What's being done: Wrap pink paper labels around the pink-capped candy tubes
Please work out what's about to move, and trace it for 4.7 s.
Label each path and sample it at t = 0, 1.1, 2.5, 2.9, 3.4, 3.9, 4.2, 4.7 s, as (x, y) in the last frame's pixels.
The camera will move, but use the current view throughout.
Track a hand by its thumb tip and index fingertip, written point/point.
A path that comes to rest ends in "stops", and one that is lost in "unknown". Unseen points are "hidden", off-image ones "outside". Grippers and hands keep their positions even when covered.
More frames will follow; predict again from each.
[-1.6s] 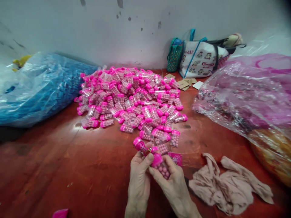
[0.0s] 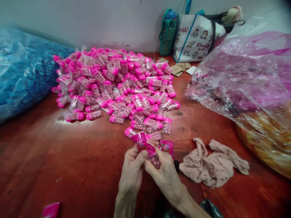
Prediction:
pink-capped candy tube: (153, 156) (139, 153) hidden hidden hidden hidden hidden hidden
pink printed label sleeve: (142, 142) (132, 140) hidden hidden hidden hidden hidden hidden
pink printed label sleeve: (167, 148) (167, 148) (166, 147) (166, 143) (169, 148) (174, 145) stops
right hand: (144, 160)/(145, 160) (145, 159)/(142, 165) (169, 149)/(169, 149) (172, 150)/(169, 144) (170, 153)/(165, 156) (182, 151)/(178, 157) (176, 160)/(171, 162) (183, 168)/(184, 154)

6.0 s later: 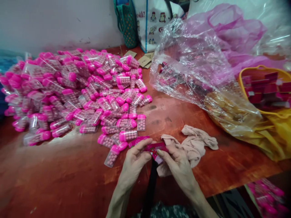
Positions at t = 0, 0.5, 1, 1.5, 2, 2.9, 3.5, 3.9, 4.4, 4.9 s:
pink-capped candy tube: (128, 136) (128, 136) (128, 136) (128, 136) (128, 136) hidden hidden (121, 146) (125, 149) (124, 148)
pink printed label sleeve: (139, 143) (144, 144) (141, 147) (133, 147) (129, 154) (97, 155) (99, 153) (97, 153) (101, 154) (103, 153)
spare pink label sleeves: (157, 151) (150, 154) (146, 156) (142, 145) (142, 145) (142, 145) (142, 145) (142, 145) hidden hidden
left hand: (151, 151)/(153, 142) (150, 146)/(149, 146) (145, 148)/(142, 149) (134, 150)/(127, 140) (132, 153)/(134, 152) (87, 148)/(93, 151) (92, 148)/(95, 152) (89, 148)/(92, 151) (94, 148)/(97, 151) (99, 148)/(103, 151)
right hand: (159, 151)/(162, 162) (150, 153)/(152, 163) (145, 158)/(146, 168) (141, 155)/(137, 159) (137, 157)/(138, 169) (119, 154)/(120, 156) (129, 151)/(122, 140) (120, 152)/(119, 145) (120, 151)/(125, 144) (120, 146)/(126, 148)

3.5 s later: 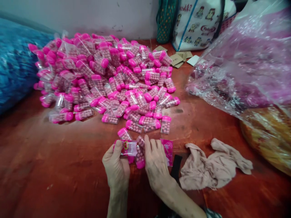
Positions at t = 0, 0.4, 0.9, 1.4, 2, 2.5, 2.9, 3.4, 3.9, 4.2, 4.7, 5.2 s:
pink-capped candy tube: hidden (149, 146) (157, 151) (156, 149) (156, 149) (159, 147) (158, 149) (157, 151) (162, 148) stops
pink printed label sleeve: (126, 148) (123, 147) (128, 149) (132, 149) (133, 148) (137, 148) (136, 149) (136, 148) (137, 148) (137, 148) (139, 149) (140, 148)
left hand: (121, 141)/(122, 145) (117, 141)/(118, 144) (122, 142)/(123, 144) (129, 143)/(130, 146) (125, 141)/(131, 144) (133, 144)/(135, 146) (133, 146)/(135, 146) (133, 145)/(136, 146) (132, 144)/(135, 146) (133, 144)/(137, 148) (131, 144)/(137, 152) (146, 152)/(145, 148)
right hand: (151, 151)/(145, 138) (148, 152)/(146, 143) (153, 152)/(155, 145) (153, 147)/(156, 149) (154, 146)/(156, 150) (157, 144)/(157, 150) (154, 145)/(156, 150) (153, 145)/(158, 152) (160, 144)/(163, 150) (156, 145)/(162, 153) (159, 143)/(163, 151) (159, 144)/(164, 151)

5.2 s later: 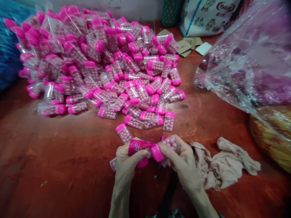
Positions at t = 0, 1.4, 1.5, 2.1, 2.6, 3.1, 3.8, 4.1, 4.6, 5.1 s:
pink-capped candy tube: (165, 148) (166, 143) (167, 143) (167, 151) (159, 191) outside outside (169, 217) outside (187, 180)
pink printed label sleeve: (140, 147) (145, 146) (146, 146) (145, 151) (150, 152) (161, 178) (157, 180) (162, 185) (159, 192) (155, 174)
left hand: (147, 152)/(146, 147) (153, 150)/(154, 151) (156, 154)/(155, 154) (157, 160)/(154, 156) (154, 152)/(156, 152) (169, 183)/(172, 184) (159, 182)/(159, 181) (164, 192)/(165, 186) (155, 188)/(159, 185) (148, 171)/(152, 163)
right hand: (162, 144)/(167, 151) (164, 140)/(165, 146) (166, 139)/(167, 146) (164, 149)/(167, 137) (164, 181)/(159, 180) (170, 216)/(167, 216) (182, 210)/(175, 191) (174, 198)/(168, 195) (173, 214)/(165, 200) (203, 178)/(193, 168)

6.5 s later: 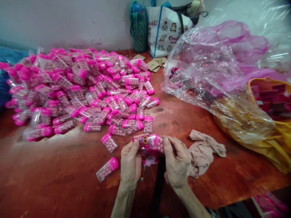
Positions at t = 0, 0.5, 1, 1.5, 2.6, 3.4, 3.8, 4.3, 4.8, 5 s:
pink-capped candy tube: (160, 144) (152, 173) (150, 169) (149, 178) (160, 147) (155, 146) (154, 142) (157, 143) stops
pink printed label sleeve: (145, 142) (142, 144) (139, 145) (139, 144) (142, 145) (140, 139) (143, 128) (148, 126) (150, 126) (149, 128)
left hand: (139, 139)/(145, 138) (132, 139)/(138, 137) (128, 137)/(138, 138) (130, 139)/(137, 138) (138, 141)/(143, 135) (142, 139)/(140, 133) (147, 134)/(150, 133) (150, 132)/(154, 136) (154, 134)/(160, 130) (155, 136)/(160, 133)
right hand: (166, 142)/(163, 139) (152, 160)/(146, 146) (147, 161)/(143, 146) (147, 161)/(144, 152) (164, 142)/(163, 144) (159, 144)/(159, 141) (154, 143)/(152, 145) (158, 140)/(154, 147) stops

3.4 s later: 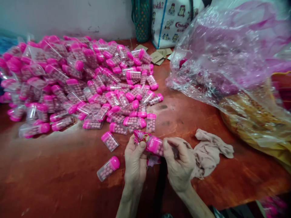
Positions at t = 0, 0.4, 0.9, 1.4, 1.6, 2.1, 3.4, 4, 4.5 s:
pink-capped candy tube: (159, 147) (158, 143) (162, 144) (162, 143) (161, 145) (155, 141) (158, 144) (155, 143) (155, 142)
pink printed label sleeve: (143, 139) (146, 128) (152, 125) (154, 125) (152, 127) (141, 127) (147, 128) stops
left hand: (145, 140)/(142, 133) (150, 134)/(154, 133) (155, 133)/(158, 137) (159, 135)/(165, 130) (159, 137)/(164, 133) (147, 133)/(154, 130) (152, 137)/(159, 141) (155, 139)/(157, 138) (150, 135)/(154, 134)
right hand: (164, 145)/(163, 142) (158, 144)/(155, 146) (163, 141)/(158, 148) (162, 141)/(157, 146) (163, 140)/(157, 146) (153, 147)/(151, 150) (157, 148)/(151, 145) (155, 148)/(149, 141) (155, 144)/(154, 155)

